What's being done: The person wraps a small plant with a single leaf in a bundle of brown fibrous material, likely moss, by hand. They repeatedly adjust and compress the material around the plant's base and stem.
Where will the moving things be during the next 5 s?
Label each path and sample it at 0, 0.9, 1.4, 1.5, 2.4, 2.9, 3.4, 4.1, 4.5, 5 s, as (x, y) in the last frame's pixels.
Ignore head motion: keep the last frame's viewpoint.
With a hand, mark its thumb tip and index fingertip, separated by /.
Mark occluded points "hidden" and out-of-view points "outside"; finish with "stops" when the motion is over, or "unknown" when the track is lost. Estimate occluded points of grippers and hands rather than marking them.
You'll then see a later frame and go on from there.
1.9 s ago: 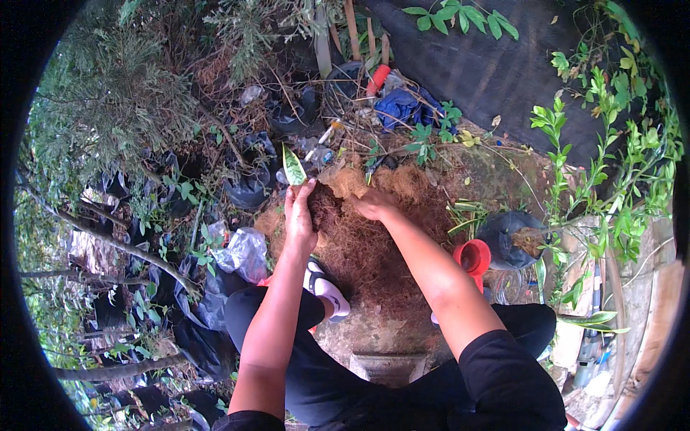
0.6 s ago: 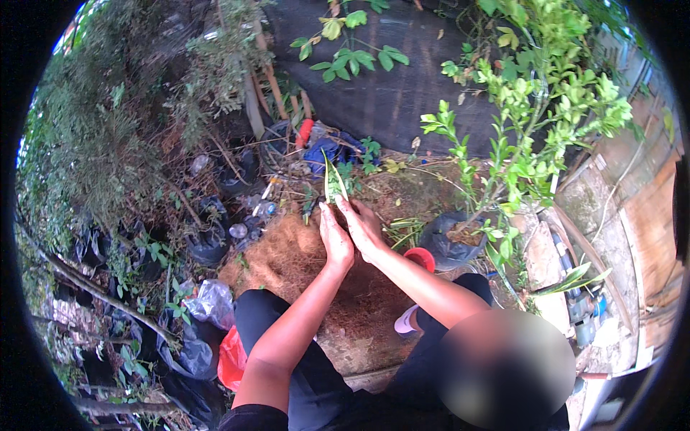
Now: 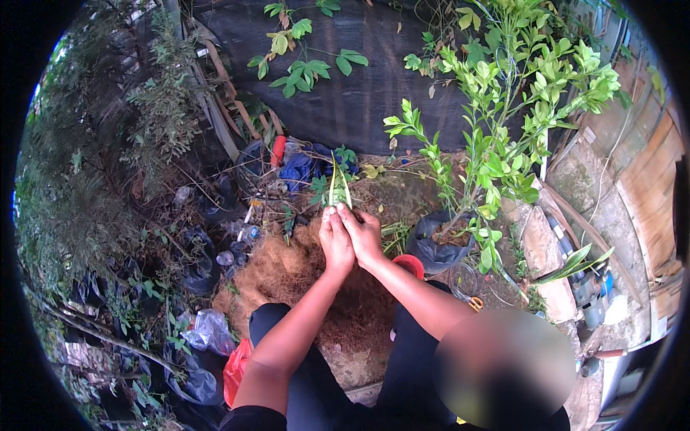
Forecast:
single-leaf plant with brown fibrous root ball: (341, 208) (341, 201) (342, 200) (342, 201) (341, 197) (345, 198) (353, 197) (341, 212) (341, 222) (336, 228)
left hand: (333, 210)/(344, 211) (326, 199)/(342, 208) (327, 195)/(343, 199) (326, 191)/(342, 193) (325, 185)/(342, 187) (323, 187)/(345, 188) (338, 192)/(351, 196) (354, 220)/(339, 210) (353, 233)/(338, 219) (353, 234)/(338, 219)
right hand: (340, 209)/(336, 214) (337, 201)/(336, 214) (341, 194)/(339, 210) (344, 190)/(341, 203) (368, 178)/(356, 182) (349, 188)/(339, 192) (346, 189)/(344, 198) (359, 194)/(366, 180) (354, 193)/(359, 192) (333, 221)/(340, 210)

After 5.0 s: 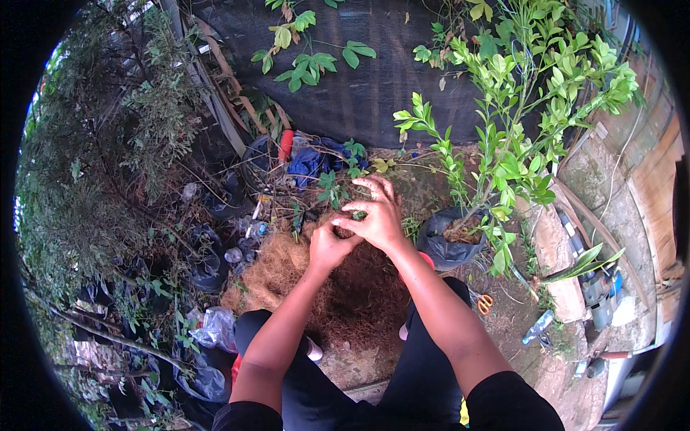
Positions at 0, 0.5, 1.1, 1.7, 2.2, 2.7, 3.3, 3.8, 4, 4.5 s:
single-leaf plant with brown fibrous root ball: (345, 227) (349, 226) (348, 228) (349, 223) (339, 219) (320, 221) (244, 260) (236, 269) (239, 271) (260, 257)
left hand: (362, 234)/(347, 218) (362, 234)/(347, 219) (362, 237)/(348, 224) (360, 232)/(344, 220) (353, 225)/(339, 214) (331, 225)/(317, 217) (246, 254)/(242, 254) (239, 262)/(235, 262) (241, 263)/(238, 264) (248, 251)/(256, 249)
right hand: (341, 221)/(348, 209) (348, 207)/(352, 201) (346, 213)/(348, 209) (396, 173)/(395, 171) (345, 220)/(349, 215) (351, 198)/(352, 199) (324, 220)/(323, 242) (272, 265)/(282, 258) (268, 242)/(280, 244) (274, 235)/(271, 234)

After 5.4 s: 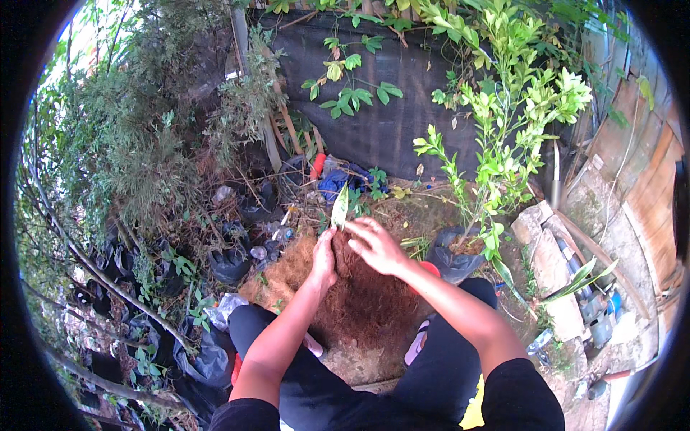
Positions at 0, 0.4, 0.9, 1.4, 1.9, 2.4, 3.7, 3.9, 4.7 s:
single-leaf plant with brown fibrous root ball: (341, 237) (328, 233) (350, 228) (363, 218) (372, 206) (359, 210) (375, 219) (376, 223) (368, 230)
left hand: (332, 230)/(339, 230) (317, 220)/(334, 225) (343, 223)/(349, 221) (357, 216)/(355, 208) (362, 208)/(362, 193) (352, 201)/(356, 198) (376, 219)/(370, 213) (375, 220)/(371, 218) (360, 221)/(367, 220)
right hand: (352, 244)/(349, 228) (368, 229)/(368, 219) (352, 218)/(345, 222) (361, 212)/(355, 215) (370, 203)/(367, 209) (368, 206)/(392, 185) (363, 222)/(368, 219) (365, 225)/(367, 224) (370, 218)/(364, 224)

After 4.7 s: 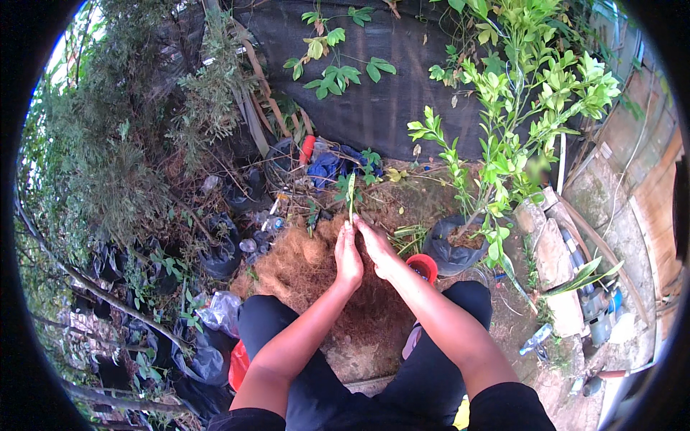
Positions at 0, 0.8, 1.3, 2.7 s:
single-leaf plant with brown fibrous root ball: (356, 231) (360, 220) (359, 210) (368, 221)
left hand: (345, 223)/(354, 219) (335, 203)/(356, 204) (346, 197)/(360, 215) (358, 221)/(355, 214)
right hand: (357, 218)/(352, 221) (379, 198)/(363, 208) (371, 195)/(355, 215) (385, 195)/(356, 207)

